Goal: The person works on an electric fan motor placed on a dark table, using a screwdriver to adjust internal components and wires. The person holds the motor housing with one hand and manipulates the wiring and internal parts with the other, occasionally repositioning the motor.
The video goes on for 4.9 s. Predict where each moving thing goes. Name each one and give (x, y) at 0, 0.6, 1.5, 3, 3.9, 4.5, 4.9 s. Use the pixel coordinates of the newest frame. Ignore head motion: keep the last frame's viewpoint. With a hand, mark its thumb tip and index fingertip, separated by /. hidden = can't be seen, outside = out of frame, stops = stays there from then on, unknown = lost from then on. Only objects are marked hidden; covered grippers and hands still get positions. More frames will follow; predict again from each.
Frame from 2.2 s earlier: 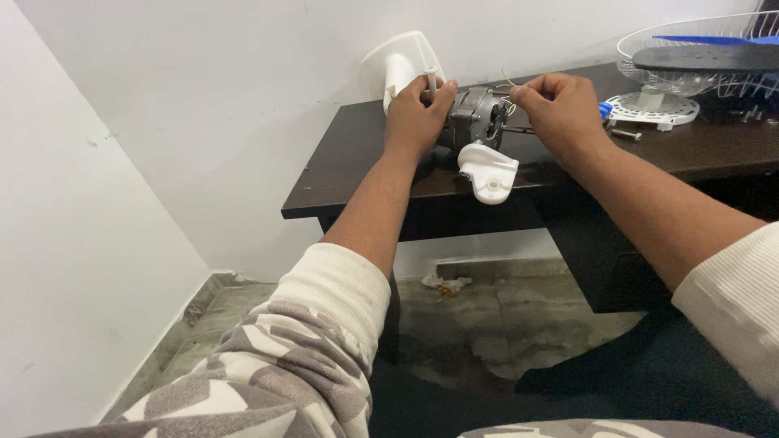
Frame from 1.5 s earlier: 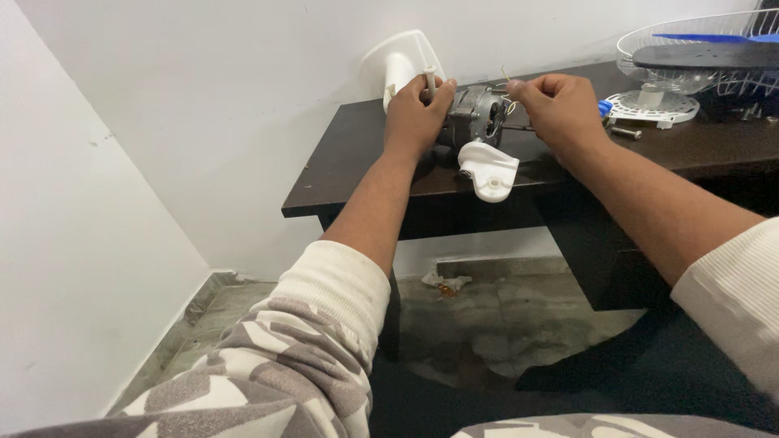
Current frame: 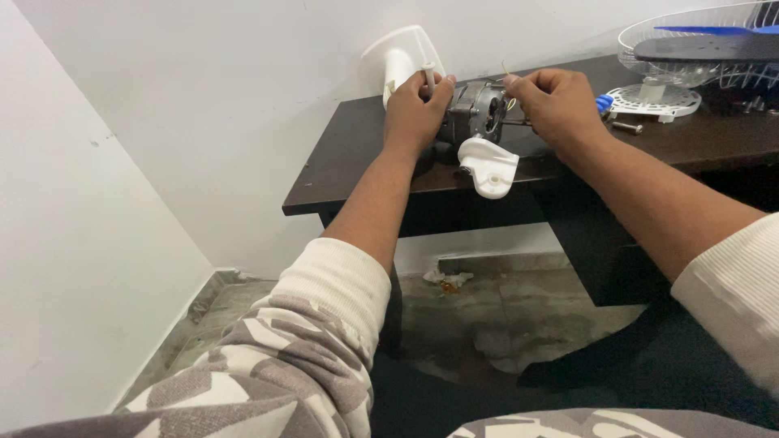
thin blue screwdriver: hidden hidden hidden hidden (549, 75) (557, 74) (614, 75)
long thin motor screw: (502, 86) (503, 88) (501, 88) (502, 88) (499, 88) (505, 88) (552, 65)
right hand: (512, 86)/(516, 107) (514, 79)/(511, 105) (513, 80)/(512, 102) (519, 85)/(521, 99) (510, 88)/(516, 94) (514, 86)/(520, 93) (561, 57)/(560, 76)

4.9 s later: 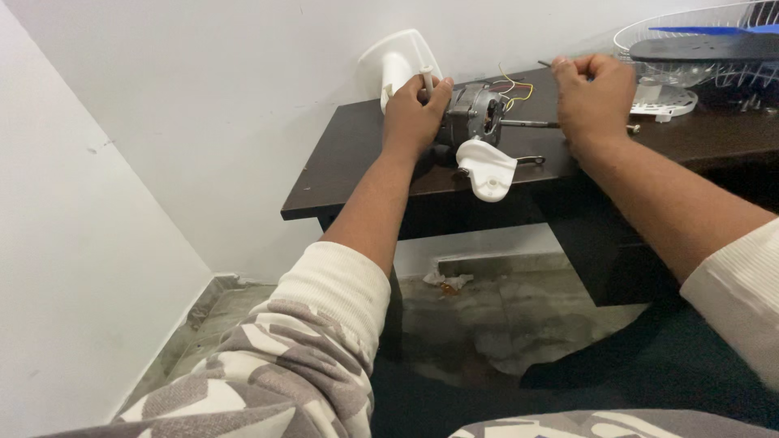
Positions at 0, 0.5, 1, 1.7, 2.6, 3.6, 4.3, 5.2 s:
thin blue screwdriver: (613, 74) (685, 74) (758, 73) (500, 114) (505, 114) (503, 101) stops
long thin motor screw: (550, 66) (687, 100) (682, 124) stops
left hand: (447, 83)/(440, 92) (449, 82)/(439, 91) (457, 80)/(438, 103) (472, 88)/(442, 95) stops
right hand: (560, 57)/(559, 77) (692, 111)/(709, 110) (698, 111)/(701, 100) (522, 105)/(523, 114) (519, 100)/(507, 119) (505, 100)/(511, 101) (513, 98)/(518, 99) (511, 96)/(524, 103)

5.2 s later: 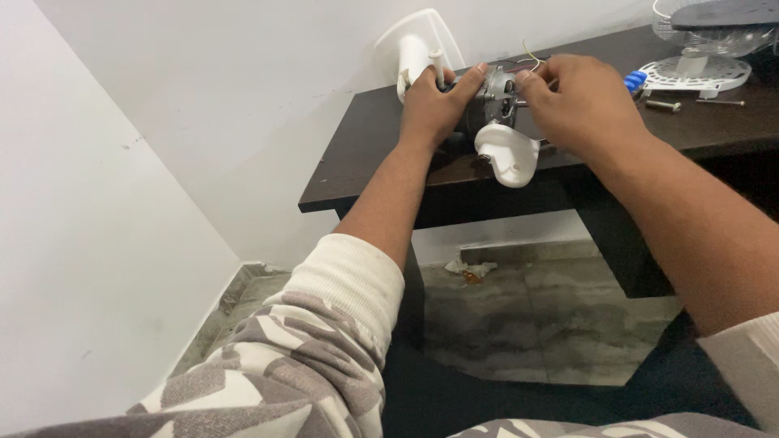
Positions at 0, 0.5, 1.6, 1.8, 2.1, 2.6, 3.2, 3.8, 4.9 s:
thin blue screwdriver: (516, 86) (516, 95) (515, 100) (520, 102) hidden hidden hidden hidden hidden
right hand: (524, 80)/(539, 87) (525, 88)/(532, 94) (529, 86)/(531, 83) (529, 72)/(519, 90) (513, 97)/(509, 80) (531, 95)/(509, 80) (533, 91)/(512, 89) (531, 93)/(511, 106) (531, 97)/(507, 89)

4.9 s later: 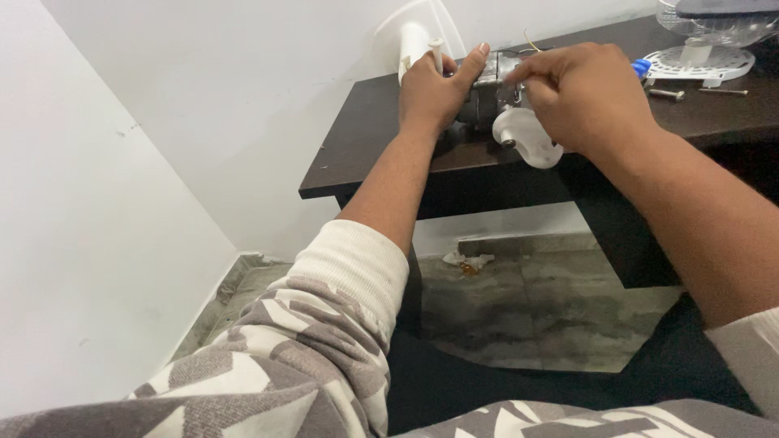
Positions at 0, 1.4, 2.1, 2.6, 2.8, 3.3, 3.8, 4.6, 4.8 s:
right hand: (539, 84)/(515, 76) (540, 78)/(519, 85) (545, 78)/(524, 77) (596, 77)/(580, 85) (625, 78)/(612, 78) (609, 85)/(603, 63) (599, 89)/(595, 73) (535, 83)/(525, 74) (549, 75)/(528, 91)

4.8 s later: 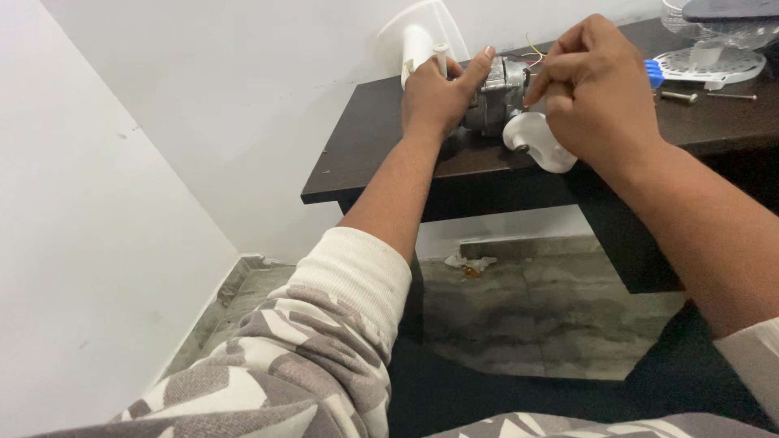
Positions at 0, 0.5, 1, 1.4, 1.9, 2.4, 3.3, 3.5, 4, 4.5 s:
right hand: (554, 78)/(532, 94) (532, 72)/(548, 74) (523, 87)/(525, 70) (510, 101)/(530, 87) (511, 98)/(531, 76) (505, 94)/(535, 88) (505, 97)/(525, 82) (508, 95)/(522, 76) (513, 88)/(534, 81) (504, 93)/(520, 73)

